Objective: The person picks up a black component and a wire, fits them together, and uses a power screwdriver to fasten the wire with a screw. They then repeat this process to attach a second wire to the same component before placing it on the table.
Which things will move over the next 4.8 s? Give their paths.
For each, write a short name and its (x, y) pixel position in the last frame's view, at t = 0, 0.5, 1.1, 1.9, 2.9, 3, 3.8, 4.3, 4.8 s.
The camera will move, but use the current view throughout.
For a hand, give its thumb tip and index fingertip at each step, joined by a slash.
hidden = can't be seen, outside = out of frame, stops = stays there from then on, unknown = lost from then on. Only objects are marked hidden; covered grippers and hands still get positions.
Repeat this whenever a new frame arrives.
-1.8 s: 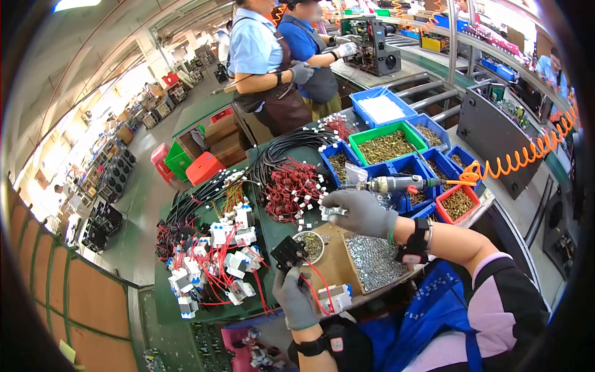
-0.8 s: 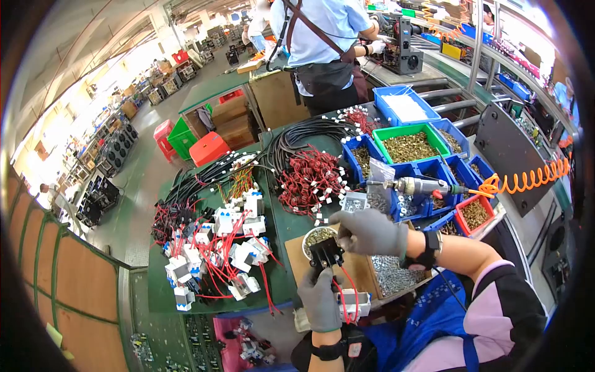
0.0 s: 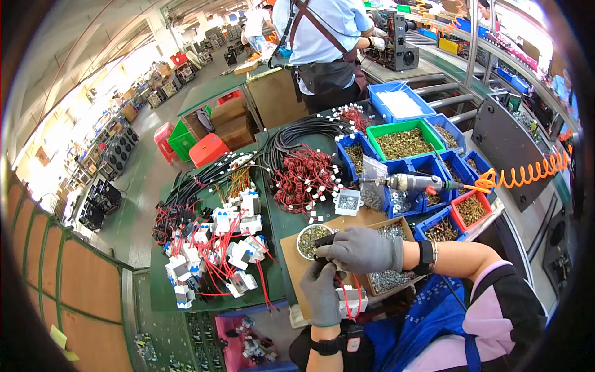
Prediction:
black terminal block wired to a white breaker: (325, 246) (318, 251) (294, 256) (303, 252) (298, 254) (303, 252) (317, 245) (328, 241) (337, 233)
left hand: (331, 264)/(334, 257) (322, 265)/(325, 259) (298, 271)/(299, 267) (304, 266)/(306, 263) (302, 267)/(303, 264) (304, 266)/(306, 263) (318, 262)/(321, 261) (326, 258)/(330, 257) (336, 248)/(339, 247)
right hand: (337, 265)/(319, 251) (333, 247)/(320, 236) (324, 240)/(307, 235) (325, 233)/(313, 219) (323, 229)/(315, 218) (321, 233)/(313, 219) (326, 266)/(313, 254) (388, 272)/(383, 260) (385, 254)/(383, 249)

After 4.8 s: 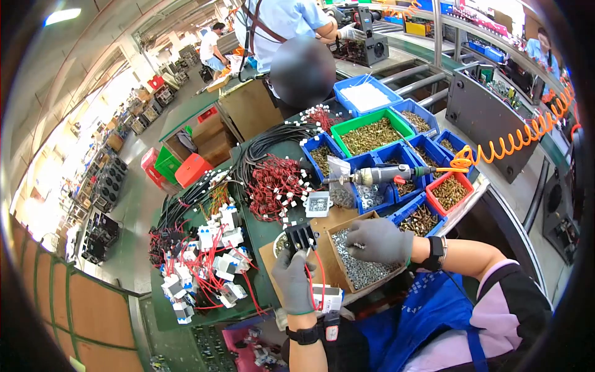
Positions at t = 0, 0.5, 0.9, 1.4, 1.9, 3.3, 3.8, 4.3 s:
left hand: (301, 251)/(305, 249) (309, 255)/(310, 250) (315, 257)/(311, 244) (319, 254)/(316, 246) (326, 250)/(323, 243) (326, 253)/(325, 248) (322, 256)/(321, 252) (317, 262)/(318, 258)
right hand: (353, 251)/(352, 247) (312, 255)/(315, 249) (315, 257)/(318, 252) (315, 258)/(317, 250) (312, 258)/(307, 252) (306, 267)/(294, 266) (310, 256)/(305, 248) (314, 254)/(312, 250)

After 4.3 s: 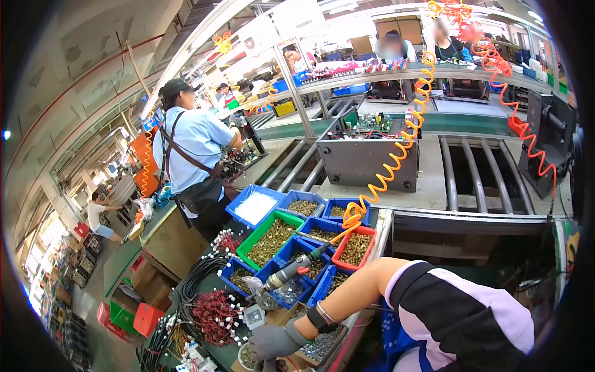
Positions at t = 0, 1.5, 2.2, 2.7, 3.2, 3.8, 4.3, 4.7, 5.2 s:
black terminal block wired to a white breaker: hidden hidden (258, 341) (253, 342) (252, 343) (254, 343) (253, 347) (250, 347) (214, 357)
pneumatic screwdriver with orange coiled hose: (291, 271) (291, 271) (293, 253) (284, 313) (281, 318) (281, 327) (273, 321) (270, 323) (323, 299)
left hand: (270, 358)/(270, 355) (270, 349)/(262, 339) (272, 347)/(262, 336) (262, 352)/(262, 347) (260, 353)/(262, 350) (263, 352)/(263, 349) (262, 353)/(260, 349) (258, 352)/(259, 349) (231, 369)/(227, 363)
right hand: (266, 354)/(262, 352) (291, 260)/(297, 264) (278, 263)/(274, 245) (251, 337)/(240, 322) (246, 344)/(241, 329) (249, 350)/(240, 336) (245, 346)/(237, 333) (246, 349)/(233, 334) (293, 312)/(282, 299)

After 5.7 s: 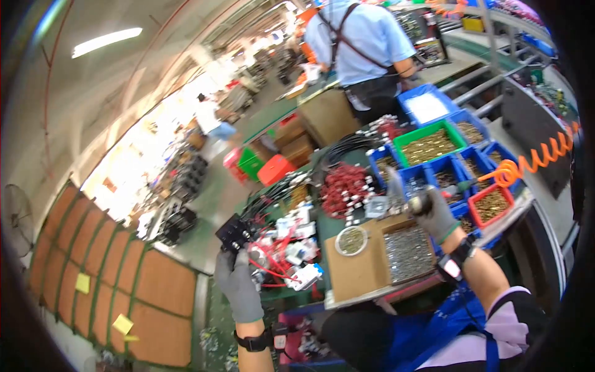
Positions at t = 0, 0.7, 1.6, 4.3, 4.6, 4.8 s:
black terminal block wired to a white breaker: (235, 233) (222, 288) hidden hidden hidden hidden
pneumatic screwdriver with orange coiled hose: (432, 199) (431, 195) (449, 208) stops
white circuit breaker with loose red wires: hidden hidden hidden (389, 269) (372, 265) (369, 266)
left hand: (243, 254)/(241, 246) (229, 300)/(225, 293) (255, 248)/(239, 241) (366, 256)/(373, 254) (355, 252)/(356, 244) (353, 252)/(354, 242)
right hand: (428, 187)/(426, 193) (431, 192)/(413, 202) (461, 221)/(463, 228) (395, 287)/(395, 251) (413, 283)/(415, 262) (405, 295)/(403, 279)

